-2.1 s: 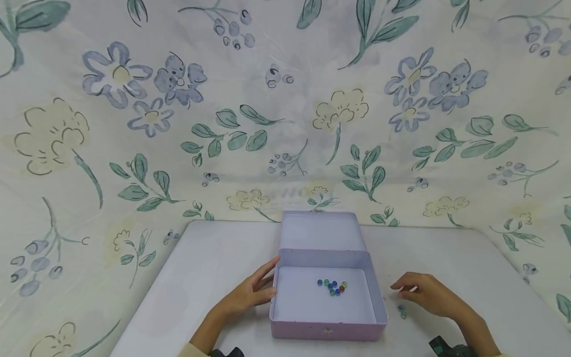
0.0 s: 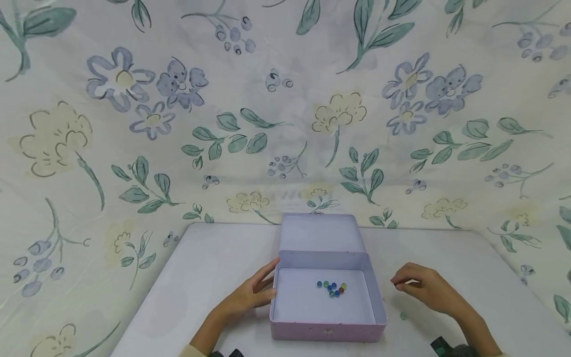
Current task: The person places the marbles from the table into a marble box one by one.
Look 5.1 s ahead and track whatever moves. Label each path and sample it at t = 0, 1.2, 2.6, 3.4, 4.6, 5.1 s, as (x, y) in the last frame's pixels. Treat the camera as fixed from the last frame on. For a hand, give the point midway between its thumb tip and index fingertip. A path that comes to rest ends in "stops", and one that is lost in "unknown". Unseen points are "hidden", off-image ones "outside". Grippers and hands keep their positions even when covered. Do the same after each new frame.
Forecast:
blue glass marble: (394, 284) (336, 258) hidden hidden (330, 281) (330, 281)
right hand: (377, 284) (322, 261) (312, 277) (312, 278) (328, 265) (363, 272)

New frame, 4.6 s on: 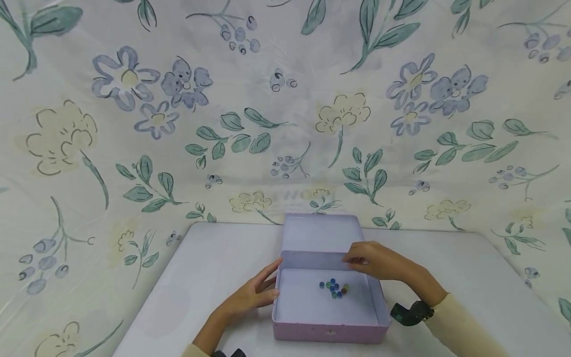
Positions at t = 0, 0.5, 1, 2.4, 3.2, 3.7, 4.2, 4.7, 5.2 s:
pale green glass marble: (407, 316) (407, 316) (407, 316) (402, 311) (393, 285) (376, 271) (350, 263) (329, 263) (320, 277)
right hand: (331, 266) (367, 273) (385, 293) (385, 307) (376, 283) (359, 269) (335, 264) (314, 264) (305, 277)

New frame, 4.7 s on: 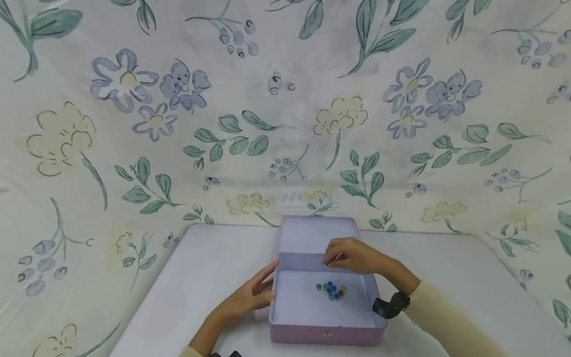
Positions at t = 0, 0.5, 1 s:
pale green glass marble: (326, 265) (317, 279) hidden
right hand: (311, 266) (302, 278) (300, 283)

